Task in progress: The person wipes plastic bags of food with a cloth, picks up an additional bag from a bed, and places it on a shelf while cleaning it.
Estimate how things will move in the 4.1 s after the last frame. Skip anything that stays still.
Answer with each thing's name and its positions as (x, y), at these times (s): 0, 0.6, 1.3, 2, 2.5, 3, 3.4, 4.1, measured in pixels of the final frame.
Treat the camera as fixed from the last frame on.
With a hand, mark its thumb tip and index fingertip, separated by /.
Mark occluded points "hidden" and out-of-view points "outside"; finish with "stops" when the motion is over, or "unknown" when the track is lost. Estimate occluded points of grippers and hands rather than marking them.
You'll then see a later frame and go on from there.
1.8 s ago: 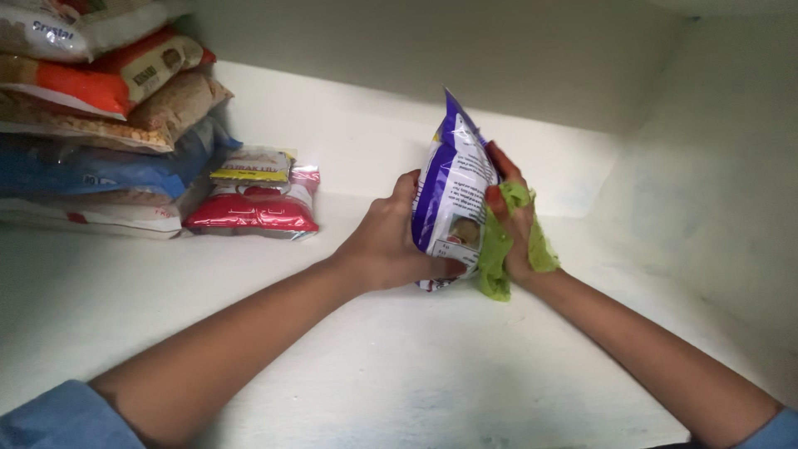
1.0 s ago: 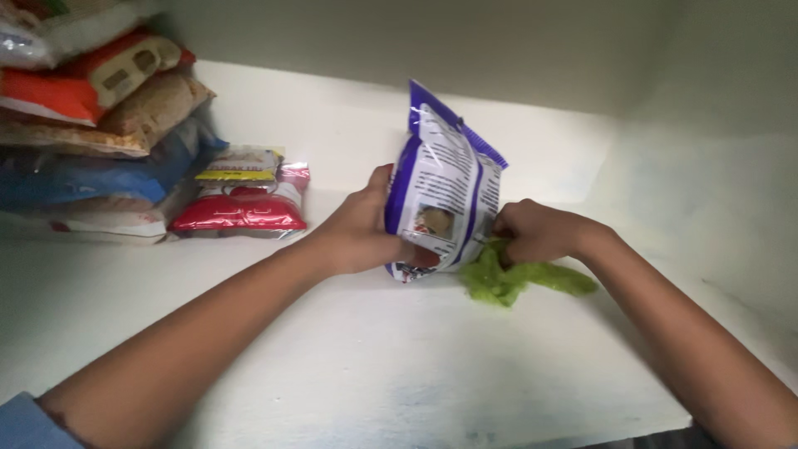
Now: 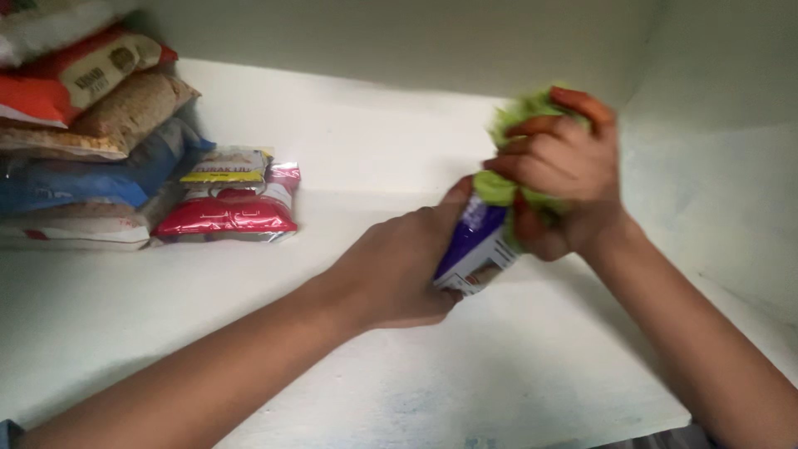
purple and white flour bag: (486, 231) (481, 232) (469, 199) (461, 185) (444, 190) (439, 189) (447, 189) (361, 213)
green cloth: (530, 147) (525, 195) (523, 146) (519, 152) (496, 198) (510, 185) (532, 135) (407, 240)
left hand: (453, 297)/(465, 171) (439, 288)/(429, 249) (418, 260)/(434, 227) (417, 255)/(430, 224) (457, 199)/(381, 117) (457, 246)/(420, 144) (422, 166)/(452, 158) (424, 178)/(386, 140)
right hand: (526, 183)/(502, 167) (450, 234)/(446, 211) (536, 131)/(517, 122) (529, 154)/(498, 150) (483, 182)/(451, 178) (461, 207)/(459, 177) (469, 202)/(477, 153) (423, 251)/(412, 228)

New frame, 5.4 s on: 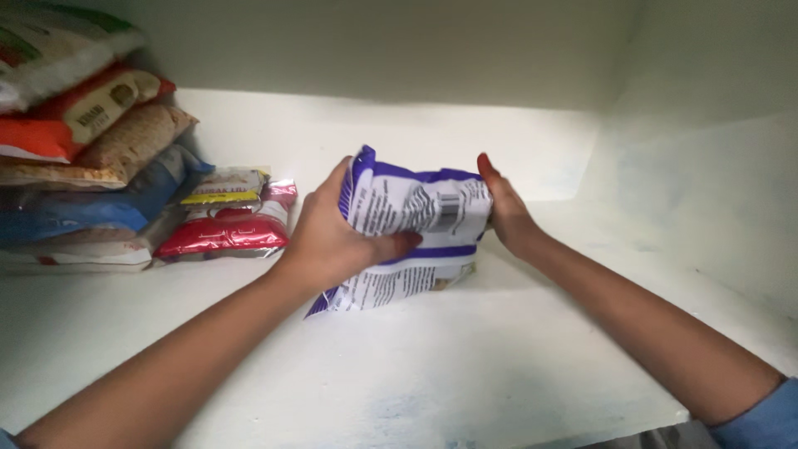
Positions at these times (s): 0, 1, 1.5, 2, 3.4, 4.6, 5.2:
purple and white flour bag: (405, 234) (444, 289) (437, 285) stops
green cloth: hidden (450, 209) (413, 233) (357, 323) (388, 286) (447, 221) (483, 241)
left hand: (418, 244)/(391, 188) (444, 354)/(482, 277) (417, 200)/(390, 172) (409, 184)/(385, 167) (414, 240)/(414, 198) (459, 284)/(410, 213) (437, 241)/(398, 205)
right hand: (480, 155)/(453, 187) (471, 165)/(455, 208) (418, 249)/(394, 242) (382, 325)/(360, 324) (398, 332)/(372, 311) (482, 226)/(461, 229) (488, 326)/(457, 268)

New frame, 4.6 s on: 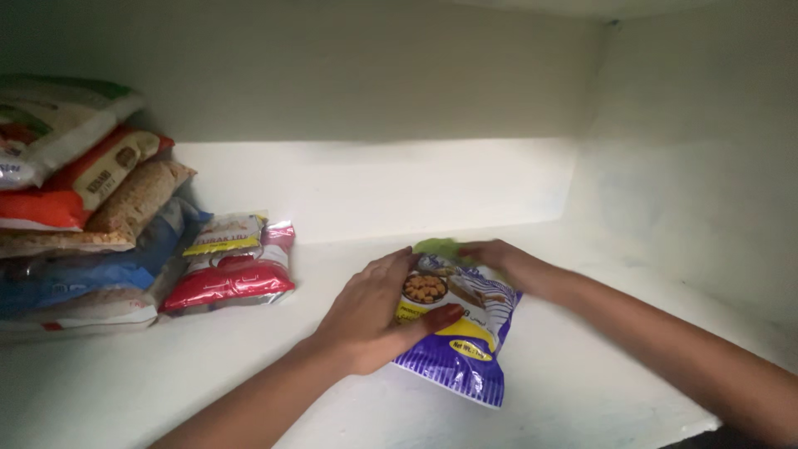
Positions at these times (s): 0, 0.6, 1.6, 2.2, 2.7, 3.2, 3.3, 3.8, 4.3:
green cloth: (439, 249) (476, 270) (436, 303) (429, 258) (412, 244) (410, 279) (412, 271) (439, 240) (412, 253)
left hand: (458, 315)/(404, 247) (433, 275)/(391, 239) (435, 300)/(400, 234) (414, 284)/(378, 238) (420, 268)/(393, 223) (409, 257)/(375, 216) (405, 252)/(374, 215) (412, 256)/(371, 223) (410, 260)/(375, 226)
right hand: (473, 253)/(453, 255) (490, 353)/(454, 298) (468, 372)/(428, 330) (429, 269)/(423, 269) (442, 276)/(414, 255) (396, 365)/(364, 315) (386, 345)/(367, 304) (438, 277)/(435, 271) (399, 295)/(393, 262)

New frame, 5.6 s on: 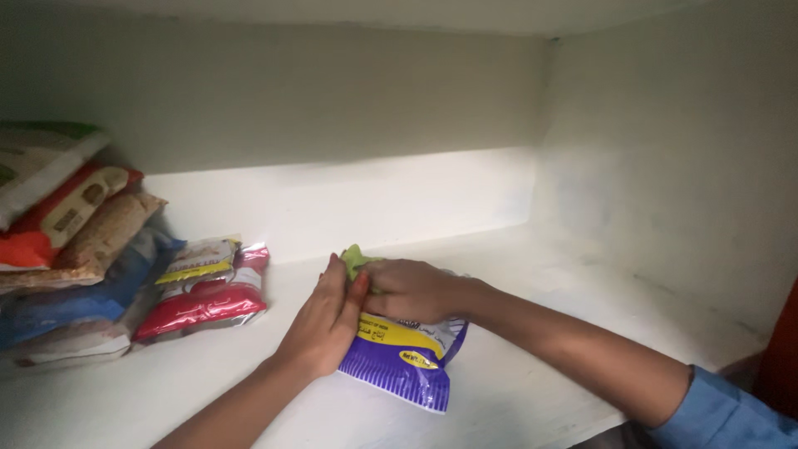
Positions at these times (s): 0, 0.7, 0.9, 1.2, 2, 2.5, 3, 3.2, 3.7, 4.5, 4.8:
green cloth: (359, 263) (396, 358) (402, 340) (399, 292) (394, 352) (397, 266) (317, 370) (315, 361) (310, 388) (356, 260) (470, 305)
left hand: (361, 279)/(341, 261) (395, 324)/(392, 281) (391, 320)/(373, 267) (374, 315)/(371, 269) (402, 312)/(400, 256) (430, 318)/(428, 299) (423, 294)/(406, 270) (425, 285)/(410, 252) (354, 255)/(334, 249) (435, 325)/(422, 269) (407, 310)/(370, 290)
right hand: (361, 302)/(374, 307) (454, 402)/(428, 379) (458, 377)/(426, 339) (445, 340)/(422, 272) (420, 310)/(397, 303) (434, 241)/(419, 258) (414, 313)/(402, 309) (412, 300)/(402, 299) (342, 290)/(350, 310) (423, 284)/(420, 287) (436, 272)/(464, 287)

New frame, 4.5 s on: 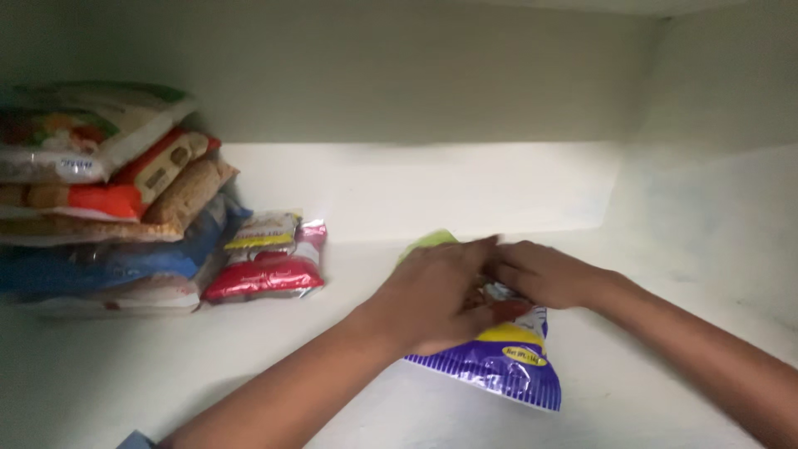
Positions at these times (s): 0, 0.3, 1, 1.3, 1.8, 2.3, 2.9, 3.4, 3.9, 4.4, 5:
purple and white flour bag: (480, 327) (483, 322) (468, 323) (467, 324) (478, 315) (471, 283) (469, 264) (443, 274) (476, 261) (442, 277) (437, 280)
green cloth: (434, 244) (554, 304) (614, 338) (614, 338) (614, 338) (614, 338) (542, 292) (464, 260) (505, 245) (485, 255) (487, 264)
left hand: (514, 319)/(498, 261) (480, 302)/(439, 277) (462, 264)/(411, 305) (463, 274)/(435, 310) (457, 279)/(436, 294) (466, 258)/(439, 207) (459, 273)/(450, 216) (449, 269)/(436, 219) (472, 287)/(459, 235) (455, 273)/(447, 225) (450, 277)/(444, 232)
right hand: (492, 278)/(486, 281) (506, 267)/(534, 286) (546, 258)/(570, 282) (509, 283)/(544, 353) (507, 279)/(516, 290) (528, 292)/(519, 235) (568, 273)/(531, 250) (459, 211)/(449, 187) (499, 207)/(487, 192) (463, 233)/(462, 208) (491, 231)/(454, 215)

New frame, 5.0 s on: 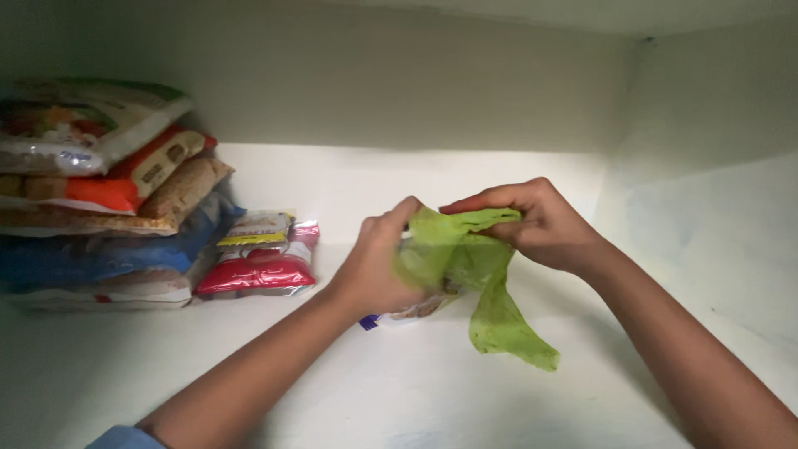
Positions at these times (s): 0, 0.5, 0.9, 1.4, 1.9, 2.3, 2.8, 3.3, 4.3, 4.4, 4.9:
purple and white flour bag: (426, 277) (432, 272) (441, 276) (444, 268) (432, 267) (432, 248) (416, 246) (419, 247) (385, 248) (389, 254) (401, 241)
green cloth: (476, 264) (467, 265) (459, 267) (470, 264) (463, 274) (498, 249) (484, 294) (470, 301) (482, 329) (473, 313) (466, 310)
left hand: (443, 279)/(438, 234) (438, 284)/(435, 240) (452, 279)/(437, 238) (446, 282)/(439, 241) (453, 286)/(439, 234) (436, 269)/(427, 219) (424, 250)/(409, 210) (417, 264)/(413, 222) (385, 194)/(353, 207) (380, 197)/(362, 214) (390, 198)/(374, 231)
right hand: (484, 234)/(448, 218) (479, 236)/(442, 217) (463, 248)/(454, 231) (505, 234)/(471, 214) (477, 239)/(431, 225) (484, 206)/(473, 188) (468, 236)/(452, 231) (448, 268)/(435, 257) (440, 287)/(428, 276) (452, 265)/(434, 238) (429, 304)/(394, 286)

